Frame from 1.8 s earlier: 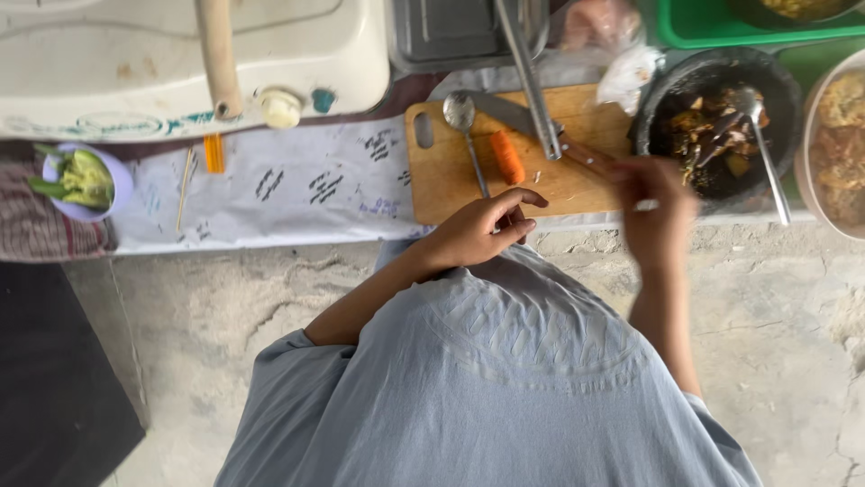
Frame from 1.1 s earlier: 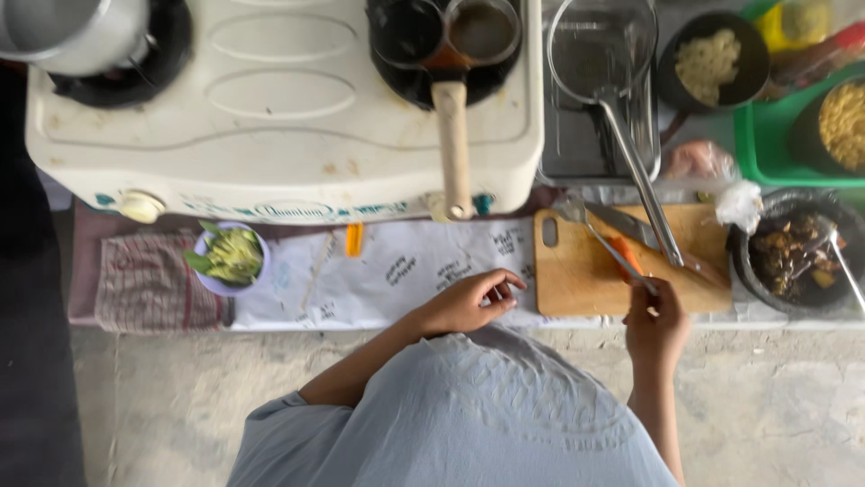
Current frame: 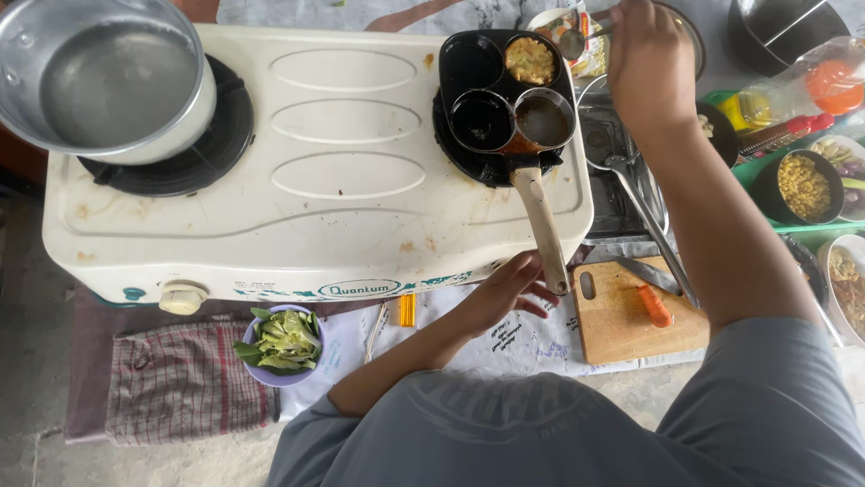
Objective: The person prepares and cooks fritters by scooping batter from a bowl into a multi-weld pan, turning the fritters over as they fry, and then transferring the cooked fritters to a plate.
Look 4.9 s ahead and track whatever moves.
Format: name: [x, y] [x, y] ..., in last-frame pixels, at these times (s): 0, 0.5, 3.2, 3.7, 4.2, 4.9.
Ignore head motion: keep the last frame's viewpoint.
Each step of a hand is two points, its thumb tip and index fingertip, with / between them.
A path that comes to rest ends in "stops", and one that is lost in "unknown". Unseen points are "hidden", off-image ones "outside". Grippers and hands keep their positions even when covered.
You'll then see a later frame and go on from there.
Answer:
metal spoon: [588, 35] [577, 31] [564, 34] [571, 31] [599, 33] [582, 35]
golden fritter: [530, 60] [530, 60] [512, 58] [513, 56] [515, 53] [500, 66]
right hand: [627, 21]/[626, 20] [617, 31]/[622, 44] outside/[634, 0] [646, 2]/[625, 22] [680, 6]/[650, 24] [649, 29]/[629, 36]

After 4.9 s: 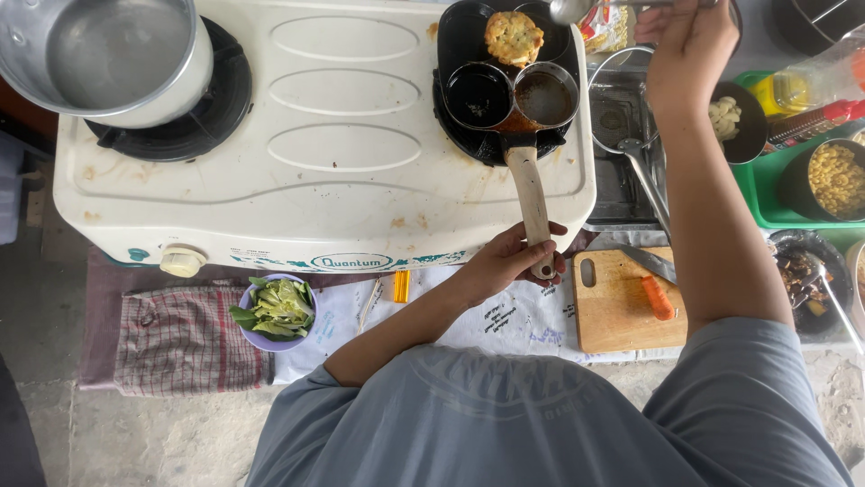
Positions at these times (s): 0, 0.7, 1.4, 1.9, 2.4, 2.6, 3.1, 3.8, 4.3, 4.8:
metal spoon: [608, 4] [602, 51] [568, 57] [598, 73] [586, 76] [586, 78] [604, 102] [647, 147] [649, 153] [651, 161]
black four-well pan with wooden handle: [508, 73] [507, 77] [508, 82] [511, 85] [515, 85] [509, 82] [498, 83] [534, 192] stops
golden fritter: [514, 38] [511, 40] [502, 38] [541, 44] [522, 48] [523, 46] [549, 69] [613, 120] [587, 169] [587, 169]
left hand: [547, 243]/[565, 235] [546, 246]/[563, 237] [550, 252]/[567, 238] [549, 256]/[567, 241] [549, 251]/[566, 238] [547, 249]/[564, 238] [542, 251]/[558, 240] [496, 306]/[513, 304] [492, 320]/[505, 311] [501, 341]/[513, 326]
right hand: outside/[663, 5] [685, 30]/[651, 44] [646, 56]/[616, 65] [675, 85]/[649, 89] [658, 82]/[630, 86] [656, 87]/[631, 89] [676, 120]/[652, 121] [711, 177]/[688, 169] [688, 188]/[678, 181] [680, 179]/[671, 173]

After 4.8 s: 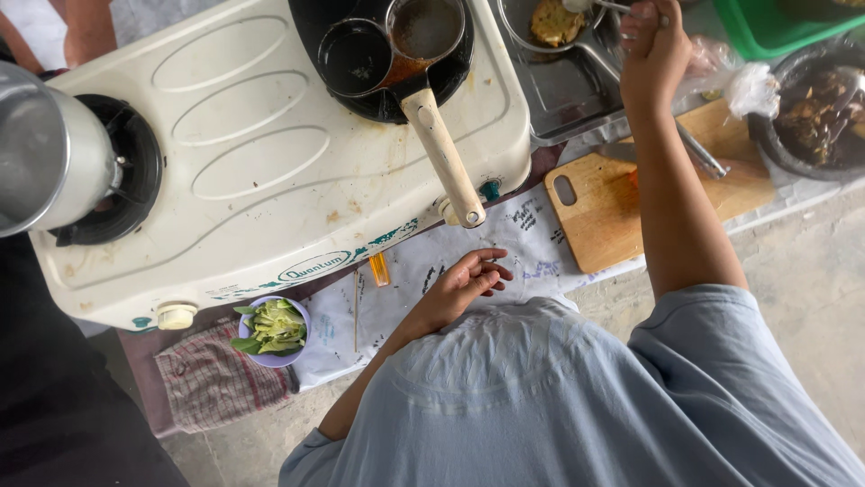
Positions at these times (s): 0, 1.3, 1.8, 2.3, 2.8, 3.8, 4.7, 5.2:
metal spoon: [607, 5] [616, 33] [617, 31] [650, 83] [636, 131] outside outside hidden
left hand: [494, 275]/[506, 256] [622, 240]/[617, 217] [630, 236]/[623, 214] [609, 236]/[605, 215] [614, 252]/[611, 234] [753, 266]/[759, 239] outside outside
right hand: [649, 12]/[638, 9] [681, 7]/[659, 21] [669, 25]/[655, 27] [740, 70]/[712, 81] [705, 131]/[677, 141] outside outside outside

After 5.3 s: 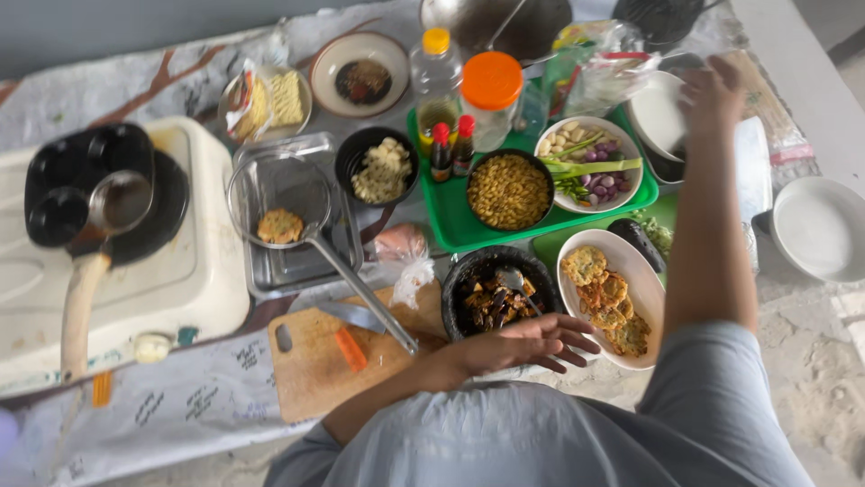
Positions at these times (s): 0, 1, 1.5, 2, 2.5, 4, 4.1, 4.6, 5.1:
black four-well pan with wooden handle: [91, 191] [91, 191] [91, 191] [91, 191] [91, 191] outside outside outside [5, 218]
steel wok: [496, 20] [496, 20] [496, 20] outside [220, 138] outside outside outside outside
metal spatula: [506, 24] [506, 24] [506, 24] hidden hidden outside outside hidden hidden
left hand: [552, 338]/[587, 326] [465, 313]/[493, 300] [490, 288]/[512, 278] [322, 284]/[353, 264] [53, 344]/[95, 312] outside outside outside outside
right hand: [698, 70]/[705, 53] [543, 54]/[545, 66] [525, 46]/[520, 47] outside [358, 116]/[351, 118] [131, 224]/[131, 223] [137, 223]/[138, 223] [185, 280]/[180, 257] [203, 306]/[193, 294]

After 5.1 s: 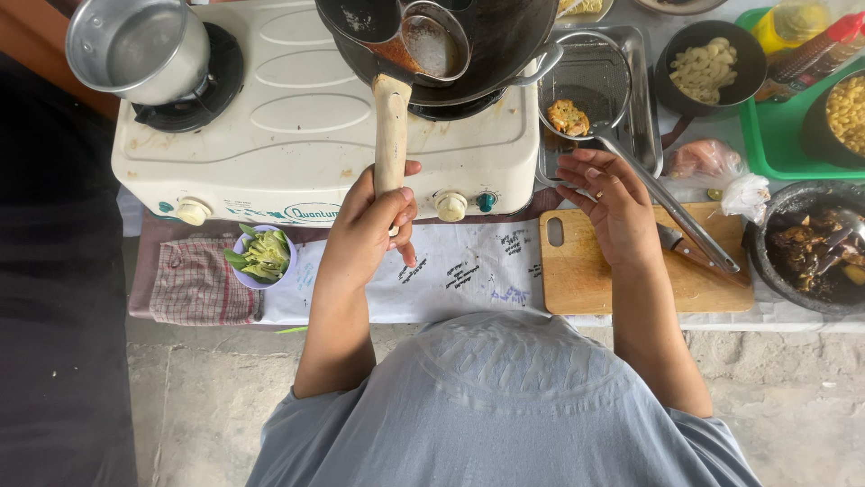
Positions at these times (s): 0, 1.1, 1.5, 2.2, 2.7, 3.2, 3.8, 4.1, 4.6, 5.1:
black four-well pan with wooden handle: [401, 24] [420, 30] [421, 31] [419, 26] [411, 28] [425, 34] [426, 28] [405, 21] [411, 16] [412, 18]
left hand: [405, 193]/[419, 169] [412, 186]/[423, 163] [410, 185]/[421, 160] [380, 158]/[404, 138] [402, 165]/[419, 142] [423, 174]/[428, 153] [411, 163]/[429, 143] [410, 161]/[431, 135] [427, 163]/[444, 140] [449, 166]/[459, 141]
right hand: [595, 171]/[580, 156] [548, 194]/[533, 186] [545, 195]/[529, 188] [548, 199]/[532, 192] [541, 210]/[527, 204] [537, 214]/[523, 207] [537, 220]/[523, 214] [541, 222]/[527, 216] [540, 230]/[526, 224] [545, 241]/[532, 233]

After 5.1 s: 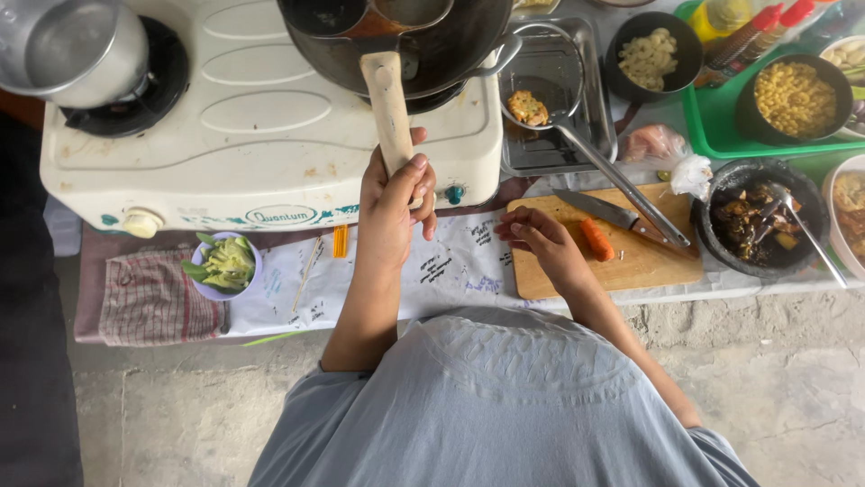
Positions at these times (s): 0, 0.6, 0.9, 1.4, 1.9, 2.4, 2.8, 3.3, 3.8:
black four-well pan with wooden handle: [368, 14] outside outside outside outside outside hidden hidden hidden
left hand: [419, 161]/[426, 136] outside outside outside outside outside [682, 179]/[689, 137] [496, 296]/[491, 255] [338, 276]/[324, 258]
right hand: [517, 228]/[504, 222] [604, 241]/[591, 231] [674, 236]/[656, 218] [712, 192]/[694, 171] [707, 179]/[686, 162] [736, 135]/[749, 97] [730, 155]/[735, 124] [530, 236]/[522, 221] [383, 278]/[375, 267]

